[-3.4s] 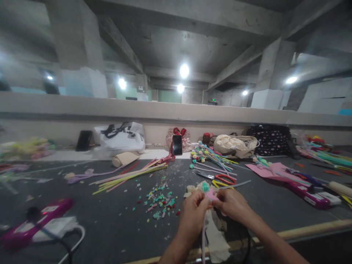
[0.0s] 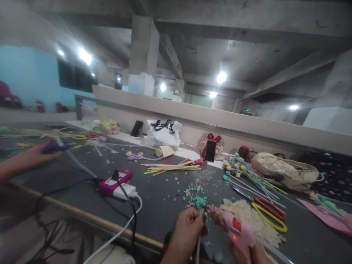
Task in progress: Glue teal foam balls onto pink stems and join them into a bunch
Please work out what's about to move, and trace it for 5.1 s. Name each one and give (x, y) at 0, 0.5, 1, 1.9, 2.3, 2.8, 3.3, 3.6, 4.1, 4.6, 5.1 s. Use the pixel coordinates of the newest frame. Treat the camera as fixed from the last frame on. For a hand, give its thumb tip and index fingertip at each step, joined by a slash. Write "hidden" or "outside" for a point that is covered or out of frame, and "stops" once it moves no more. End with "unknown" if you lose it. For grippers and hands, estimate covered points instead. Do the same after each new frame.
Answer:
pink stem with teal foam ball cluster: (200, 213) (200, 211) (203, 214) (212, 224) (215, 231) (217, 237) (217, 238) (217, 236) (215, 231) (211, 222) (206, 221)
left hand: (206, 213)/(203, 226) (205, 215)/(202, 223) (207, 212)/(207, 232) (219, 229)/(214, 244) (217, 239)/(213, 250) (215, 245)/(214, 256) (215, 246)/(215, 258) (214, 247)/(216, 260) (216, 237)/(213, 250) (213, 224)/(213, 238) (212, 222)/(212, 237)

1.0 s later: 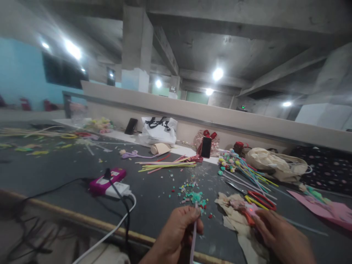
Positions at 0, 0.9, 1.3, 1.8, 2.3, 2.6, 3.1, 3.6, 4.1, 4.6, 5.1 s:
pink stem with teal foam ball cluster: (196, 209) (205, 217) (208, 224) (210, 230) (210, 230) (210, 229) (208, 224) (204, 216) (199, 215) (191, 205) (183, 206)
left hand: (200, 207)/(200, 225) (212, 222)/(207, 237) (210, 232)/(205, 242) (208, 238)/(206, 248) (208, 238)/(208, 250) (207, 239)/(209, 251) (209, 230)/(206, 243) (206, 217)/(206, 231) (205, 216)/(205, 230) (194, 202)/(198, 206) (187, 202)/(187, 211)

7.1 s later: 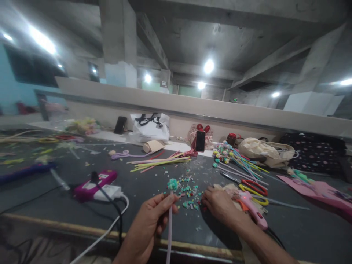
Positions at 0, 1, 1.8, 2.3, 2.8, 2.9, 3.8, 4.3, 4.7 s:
pink stem with teal foam ball cluster: (172, 199) (169, 198) (172, 200) (173, 201) (174, 202) (174, 201) (181, 196) (171, 193) (170, 194)
left hand: (175, 197)/(179, 202) (173, 198)/(177, 204) (176, 198)/(179, 204) (178, 198)/(180, 205) (180, 199)/(180, 211) (180, 200)/(179, 212) (184, 192)/(185, 203) (175, 189)/(178, 193) (173, 189)/(176, 194)
right hand: (206, 199)/(205, 204) (193, 183)/(194, 181) (192, 186)/(193, 185) (198, 182)/(198, 181) (192, 186)/(192, 185) (191, 186)/(191, 184) (199, 195)/(198, 194) (189, 179)/(190, 178) (187, 178)/(187, 175)

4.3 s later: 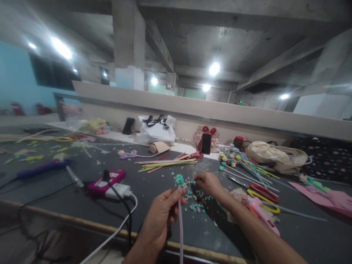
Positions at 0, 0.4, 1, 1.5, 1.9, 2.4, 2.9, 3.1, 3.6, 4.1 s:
pink stem with teal foam ball cluster: (179, 194) (178, 195) (192, 203) (193, 203) (196, 206) (195, 206) (193, 205) (195, 205) (204, 212) (249, 209)
pink hot glue gun: (260, 210) (260, 210) (260, 210) (260, 210) (260, 210) (260, 210) (260, 210) (260, 210) (265, 208) (266, 205)
small teal foam piece: hidden hidden (206, 199) (206, 199) (200, 205) (199, 207) hidden hidden hidden hidden
left hand: (184, 191)/(186, 194) (182, 190)/(184, 195) (195, 199)/(198, 206) (195, 202)/(199, 207) (200, 202)/(200, 217) (201, 204)/(200, 219) (200, 201)/(200, 218) (200, 202)/(200, 219) (212, 213)/(211, 228) (250, 212)/(255, 219)
right hand: (196, 181)/(196, 181) (193, 180)/(193, 178) (209, 202)/(207, 201) (208, 201)/(206, 202) (201, 205)/(204, 211) (200, 208)/(201, 216) (198, 204)/(200, 211) (231, 204)/(231, 209) (261, 207)/(267, 220) (263, 207)/(267, 218)

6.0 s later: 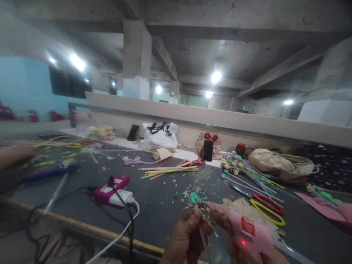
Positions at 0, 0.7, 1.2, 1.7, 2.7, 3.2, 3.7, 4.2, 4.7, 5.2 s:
pink stem with teal foam ball cluster: (196, 209) (196, 208) (196, 208) (198, 212) (213, 223) (212, 223) (214, 228) (216, 233) (219, 240) (222, 245)
pink hot glue gun: hidden (242, 230) hidden hidden (261, 218) stops
left hand: (200, 210)/(204, 216) (201, 208)/(205, 215) (201, 210)/(205, 217) (203, 214)/(204, 227) (218, 229)/(221, 249) (219, 228)/(220, 246) (220, 231)/(221, 248) (220, 235)/(223, 251) (223, 246)/(225, 261) (225, 255)/outside

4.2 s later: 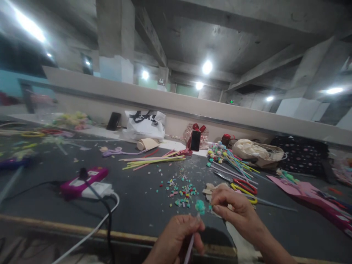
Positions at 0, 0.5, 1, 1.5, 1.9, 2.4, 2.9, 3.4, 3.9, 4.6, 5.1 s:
pink stem with teal foam ball cluster: (198, 216) (200, 222) (202, 226) (204, 228) (204, 230) (200, 219) (199, 216) (201, 217) (214, 236) (200, 211) (184, 200)
left hand: (202, 218)/(203, 232) (203, 227)/(205, 240) (205, 234)/(206, 247) (204, 239)/(204, 251) (203, 239)/(202, 247) (202, 223)/(204, 236) (197, 220)/(189, 253) (202, 225)/(201, 240) (211, 244)/(204, 253) (199, 219)/(198, 227) (183, 205)/(186, 215)
right hand: (214, 208)/(216, 214) (209, 216)/(210, 220) (210, 219)/(209, 223) (210, 220)/(208, 223) (209, 221)/(207, 226) (219, 211)/(211, 203) (200, 233)/(192, 206) (200, 226)/(194, 214) (221, 261)/(206, 226) (221, 196)/(215, 194) (201, 191)/(201, 209)

